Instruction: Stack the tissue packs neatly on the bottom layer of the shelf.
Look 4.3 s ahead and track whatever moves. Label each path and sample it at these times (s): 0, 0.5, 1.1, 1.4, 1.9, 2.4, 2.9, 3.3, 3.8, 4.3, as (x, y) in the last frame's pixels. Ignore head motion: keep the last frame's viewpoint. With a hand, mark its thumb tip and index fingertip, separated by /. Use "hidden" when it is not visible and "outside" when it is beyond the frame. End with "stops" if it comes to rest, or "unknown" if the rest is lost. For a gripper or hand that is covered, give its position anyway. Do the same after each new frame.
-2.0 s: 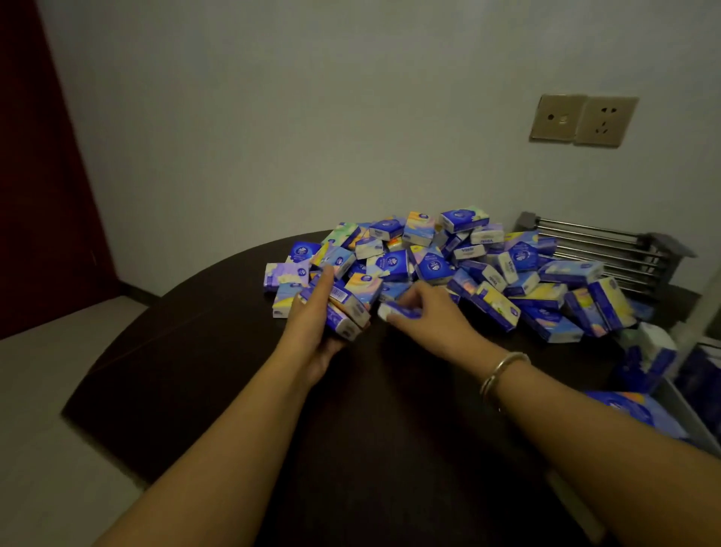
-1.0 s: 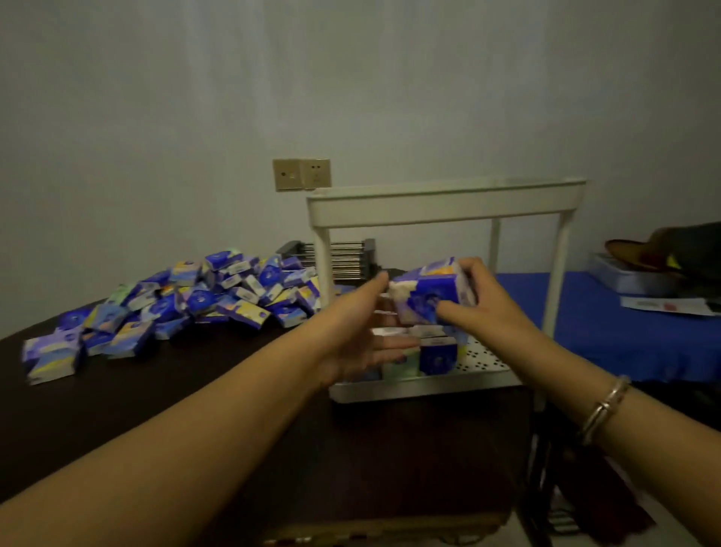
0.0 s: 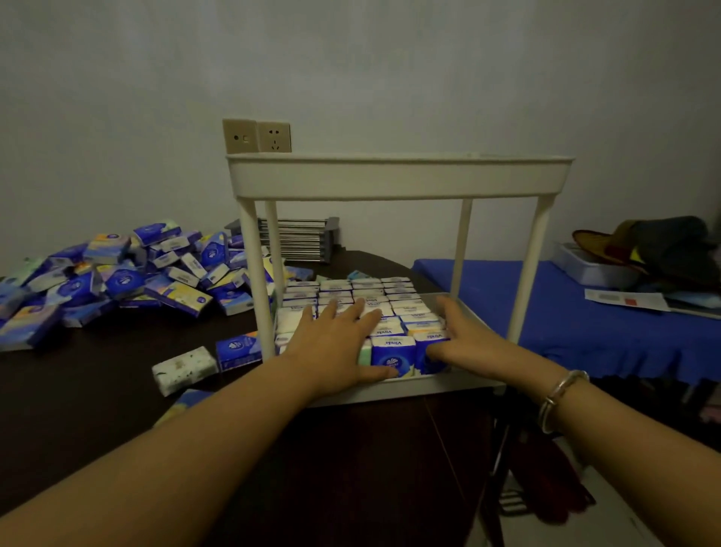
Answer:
bunch of blue and yellow tissue packs: hidden hidden (79, 309) (79, 309) (71, 302) (34, 327) outside (22, 288) (338, 314) (445, 261)
left hand: (397, 370)/(381, 304) (257, 343)/(274, 332) (43, 341)/(47, 322) (61, 333)/(25, 313) (18, 301)/(16, 309) (23, 293)/(34, 295) outside outside/(76, 258) (359, 338)/(329, 219) (388, 283)/(376, 242)
right hand: (417, 348)/(423, 296) (297, 331)/(268, 300) (132, 327)/(135, 308) (100, 323)/(98, 291) (69, 305)/(78, 294) (73, 313)/(77, 299) (55, 288)/(65, 280) (67, 285)/(50, 270) (323, 329)/(343, 263) (420, 271)/(449, 237)

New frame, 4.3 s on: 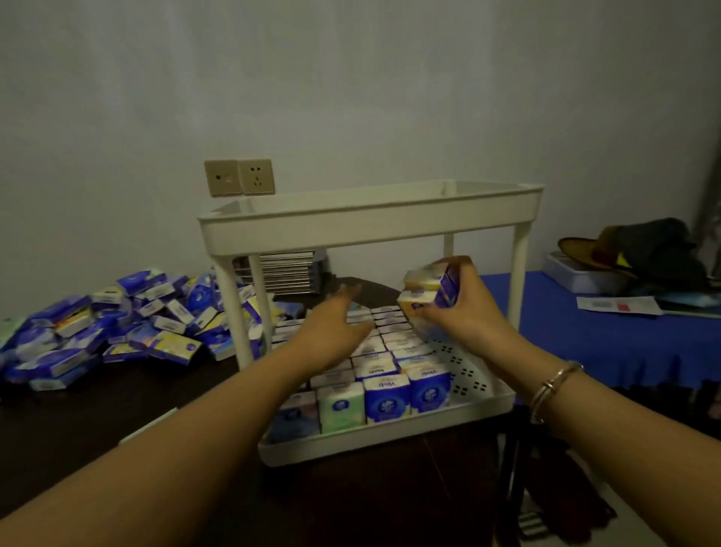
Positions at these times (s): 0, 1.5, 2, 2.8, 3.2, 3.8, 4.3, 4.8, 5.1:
bunch of blue and yellow tissue packs: (430, 293) (426, 325) (425, 323) (421, 318) stops
left hand: (376, 320)/(361, 277) (379, 338)/(370, 315) (379, 339)/(371, 315) (379, 340)/(371, 316) (379, 339)/(371, 315) (362, 317)/(365, 290) (77, 435)/(107, 426) (43, 428)/(57, 406) (23, 416)/(30, 395)
right hand: (406, 305)/(432, 268) (430, 350)/(436, 333) (413, 347)/(419, 329) (412, 327)/(416, 335) (403, 334)/(409, 331) (431, 312)/(423, 299) (154, 394)/(122, 414) (146, 374)/(154, 339) (134, 379)/(140, 342)

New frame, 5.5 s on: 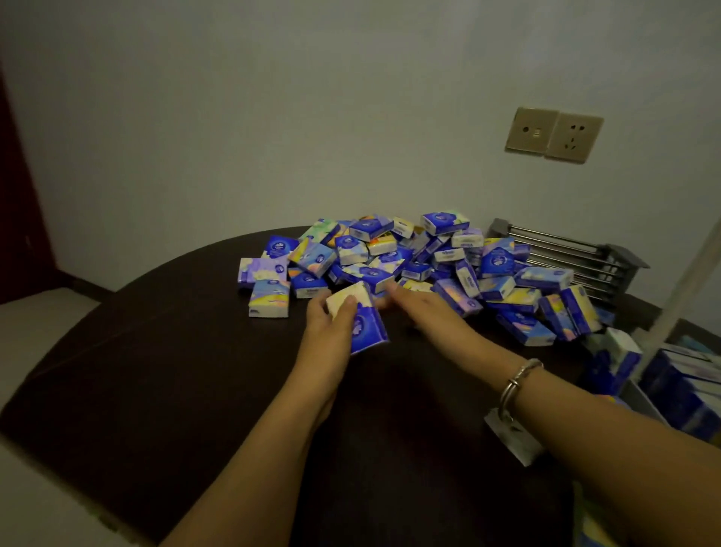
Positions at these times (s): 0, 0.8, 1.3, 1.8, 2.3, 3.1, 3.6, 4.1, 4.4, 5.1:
bunch of blue, cream and pink tissue packs: (359, 318) (355, 319) (363, 338) (359, 337) outside outside outside outside outside outside
dark blue tissue pack with yellow circle: (597, 521) (597, 521) (597, 521) (597, 521) (597, 521) (597, 521) (597, 521) (597, 521) (597, 521) (597, 501)
blue and pastel tissue pack: (629, 428) (629, 428) (629, 428) (629, 428) (629, 428) (629, 428) (629, 428) (629, 428) (629, 428) (602, 430)
left hand: (356, 292)/(337, 283) (368, 300)/(359, 288) (371, 302)/(388, 307) (381, 309)/(370, 302) outside outside outside outside outside (611, 542)/(573, 460)
right hand: (384, 287)/(364, 304) (397, 349)/(397, 332) (386, 348)/(375, 295) (428, 375)/(430, 330) outside outside outside outside outside (704, 516)/(645, 425)

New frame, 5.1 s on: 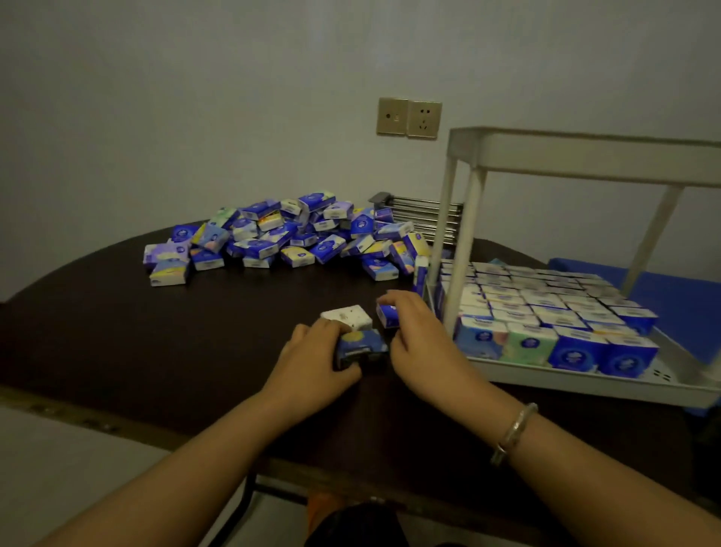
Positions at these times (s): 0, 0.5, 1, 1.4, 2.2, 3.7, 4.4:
dark blue tissue pack with yellow circle: (362, 346) (315, 298) (320, 286) (312, 290) (294, 290) (565, 281) (541, 288)
blue and pastel tissue pack: (389, 315) (423, 309) (386, 286) (354, 296) (338, 292) (692, 315) (629, 340)
blue and pale green tissue pack: (421, 273) (421, 273) (421, 273) (421, 273) hidden (696, 279) (640, 321)
left hand: (364, 364)/(354, 329) (326, 308)/(309, 280) (332, 289)/(322, 258) (343, 281)/(338, 282) (318, 274)/(317, 278) (584, 291)/(575, 273) (559, 295)/(551, 286)
right hand: (397, 334)/(375, 294) (365, 317)/(385, 290) (373, 271)/(378, 274) (362, 262)/(348, 263) (376, 266)/(376, 249) outside/(716, 262) (636, 353)/(654, 291)

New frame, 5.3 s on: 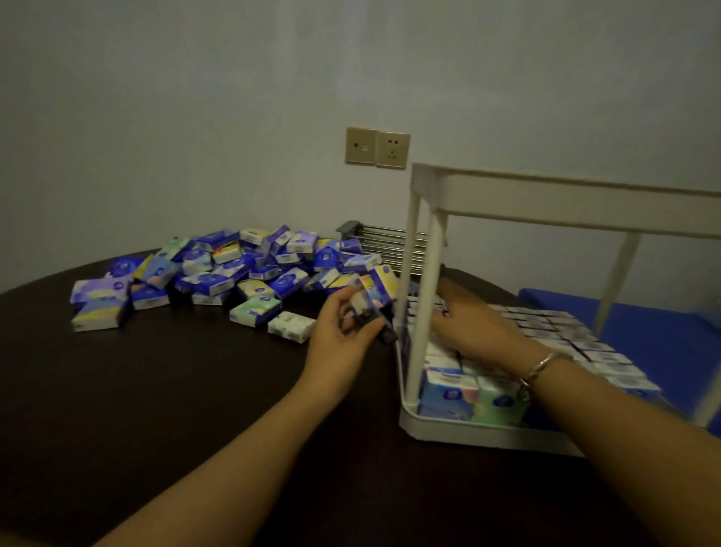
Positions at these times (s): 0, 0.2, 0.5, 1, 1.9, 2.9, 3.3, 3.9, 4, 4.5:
dark blue tissue pack with yellow circle: (373, 315) (387, 314) (399, 316) (407, 314) (404, 325) hidden hidden hidden hidden hidden
white patterned tissue pack: (293, 326) (293, 326) (293, 326) (293, 326) (296, 324) (396, 332) (402, 330) (406, 338) (406, 335) hidden
left hand: (380, 326)/(366, 289) (389, 321)/(381, 281) (395, 300)/(395, 278) (409, 311)/(414, 299) (319, 345)/(305, 318) (390, 315)/(402, 304) (402, 328)/(405, 299) (413, 347)/(410, 315) (408, 340)/(407, 306) (272, 351)/(290, 331)
right hand: (406, 305)/(418, 297) (387, 311)/(412, 302) (407, 312)/(419, 296) (415, 305)/(420, 303) (411, 310)/(424, 307) (408, 314)/(421, 311) (397, 317)/(415, 302) (424, 318)/(418, 303) (434, 317)/(424, 296) (323, 340)/(326, 329)

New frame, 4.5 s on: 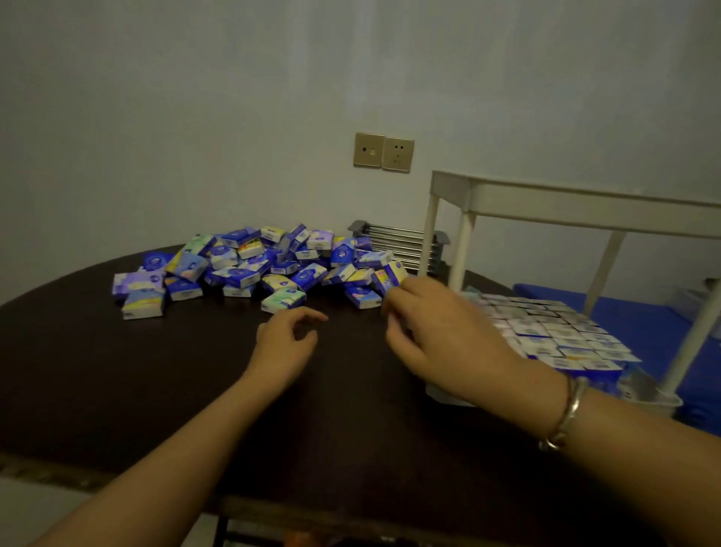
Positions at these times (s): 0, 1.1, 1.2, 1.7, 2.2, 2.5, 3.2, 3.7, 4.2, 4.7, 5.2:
green tissue pack: (283, 300) (264, 306) (258, 303) (282, 319) (277, 322) (295, 329) (554, 341) (555, 332) (621, 337) (619, 349) (637, 377)
blue and white tissue pack: (309, 275) (301, 281) (296, 291) (299, 326) (299, 317) (324, 323) (607, 337) (605, 327) (676, 327) (662, 379) (671, 391)
purple and yellow tissue pack: (363, 297) (363, 297) (363, 297) (363, 297) (333, 319) (371, 344) (674, 358) (616, 360) (667, 376) hidden hidden
left hand: (316, 332)/(332, 315) (268, 312)/(256, 288) (266, 308)/(249, 286) (310, 335)/(281, 297) (297, 331)/(278, 307) (331, 338)/(305, 310) (600, 370)/(567, 323) (600, 354)/(564, 312) (665, 369)/(633, 317) (633, 335)/(637, 308) (644, 373)/(648, 355)
right hand: (381, 315)/(378, 308) (303, 297)/(301, 273) (301, 304)/(297, 280) (319, 306)/(308, 285) (332, 330)/(337, 310) (364, 324)/(367, 319) (670, 353)/(677, 337) (616, 374)/(599, 327) (653, 331)/(637, 318) (651, 359)/(631, 339) (656, 379)/(620, 338)

